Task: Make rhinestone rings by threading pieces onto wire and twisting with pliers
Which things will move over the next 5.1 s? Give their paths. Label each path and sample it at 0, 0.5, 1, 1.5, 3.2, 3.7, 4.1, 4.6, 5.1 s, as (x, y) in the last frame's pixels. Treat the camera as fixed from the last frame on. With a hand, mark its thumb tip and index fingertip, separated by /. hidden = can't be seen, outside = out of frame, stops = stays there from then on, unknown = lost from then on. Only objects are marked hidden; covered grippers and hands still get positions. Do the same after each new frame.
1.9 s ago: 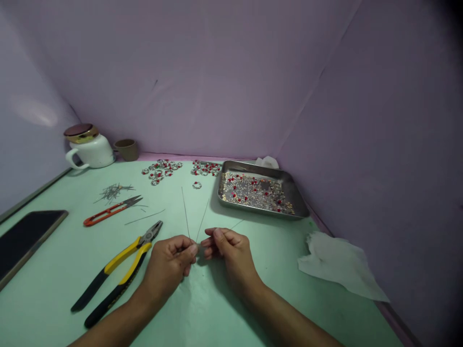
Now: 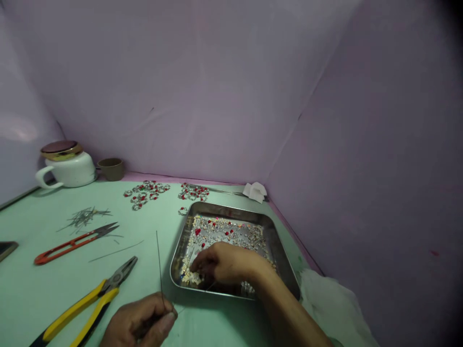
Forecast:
right hand: (213, 273)/(194, 273) (267, 257)/(258, 241) (239, 241)/(228, 220) (251, 273)/(234, 273) (262, 236)/(243, 232) (217, 238)/(206, 224) (225, 241)/(222, 241) (227, 248)/(224, 242) (185, 193)/(175, 188)

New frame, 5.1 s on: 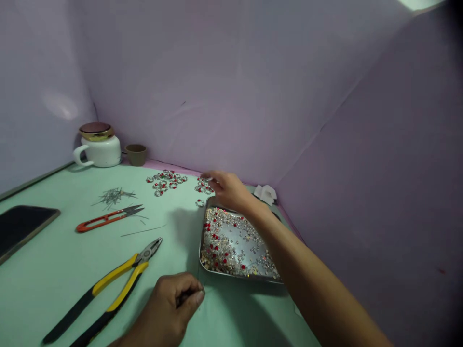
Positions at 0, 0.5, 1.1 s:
right hand: (212, 186)/(202, 180) (238, 234)/(219, 233) (214, 259)/(205, 251)

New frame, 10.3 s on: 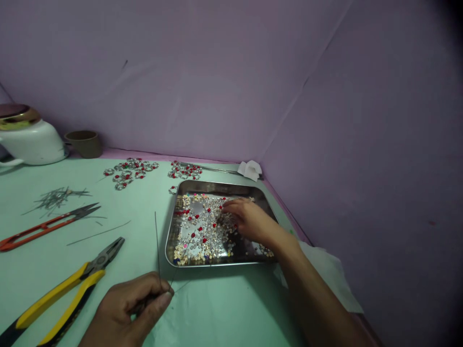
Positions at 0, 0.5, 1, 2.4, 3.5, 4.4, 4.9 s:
right hand: (241, 220)/(221, 216) (254, 212)/(240, 211) (245, 219)/(232, 220) (237, 214)/(225, 210) (245, 215)/(237, 215) (219, 227)/(213, 227) (201, 215)/(196, 216)

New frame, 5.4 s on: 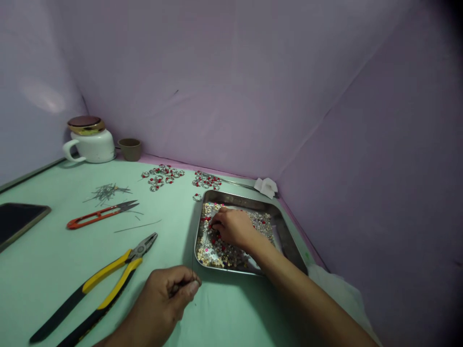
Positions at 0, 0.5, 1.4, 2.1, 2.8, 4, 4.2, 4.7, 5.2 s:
thin wire strands: (195, 272) outside outside outside outside (161, 329) (161, 325) (156, 334) (165, 328)
small clear rhinestone: hidden (202, 271) (203, 289) (203, 290) (204, 292) (172, 334) (172, 335) (156, 345) (164, 340)
left hand: (201, 284)/(196, 300) outside outside outside outside (172, 331)/outside (168, 322)/(159, 335) (163, 306)/(157, 321) (169, 316)/(167, 316)
right hand: (216, 227)/(214, 225) (212, 276)/(210, 262) (204, 298)/(204, 279) (205, 300)/(205, 280) (205, 301)/(206, 281) (171, 329)/(171, 324) (170, 329)/(172, 330) outside/(157, 343) outside

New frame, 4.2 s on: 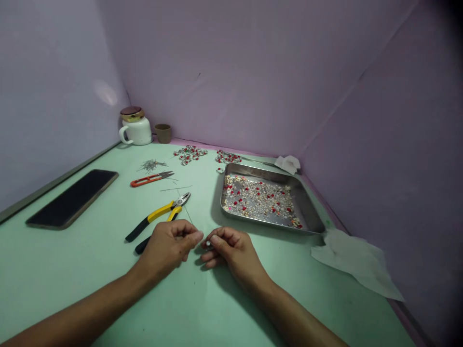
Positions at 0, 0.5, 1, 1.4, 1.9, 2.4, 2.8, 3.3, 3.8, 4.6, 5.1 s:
thin wire strands: (200, 237) (198, 239) (204, 237) (206, 235) (207, 237) (207, 238) (207, 236) (206, 231) (208, 230) (198, 243) (198, 234)
small clear rhinestone: (208, 243) (199, 244) (204, 242) (206, 240) (207, 243) hidden hidden hidden hidden hidden hidden
left hand: (205, 235)/(200, 244) (201, 225)/(198, 234) (206, 231)/(204, 233) (208, 233)/(207, 235) (212, 235)/(208, 240) (210, 238)/(205, 245) (213, 238)/(207, 244) (211, 239)/(209, 243) (207, 235)/(203, 242) (191, 225)/(192, 232) (194, 214)/(195, 215)
right hand: (208, 237)/(208, 243) (202, 248)/(199, 247) (204, 245)/(205, 252) (206, 244)/(207, 250) (206, 245)/(209, 254) (205, 246)/(209, 254) (203, 243)/(208, 250) (205, 241)/(199, 232) (206, 241)/(204, 237) (195, 259)/(192, 262) (196, 248)/(197, 251)

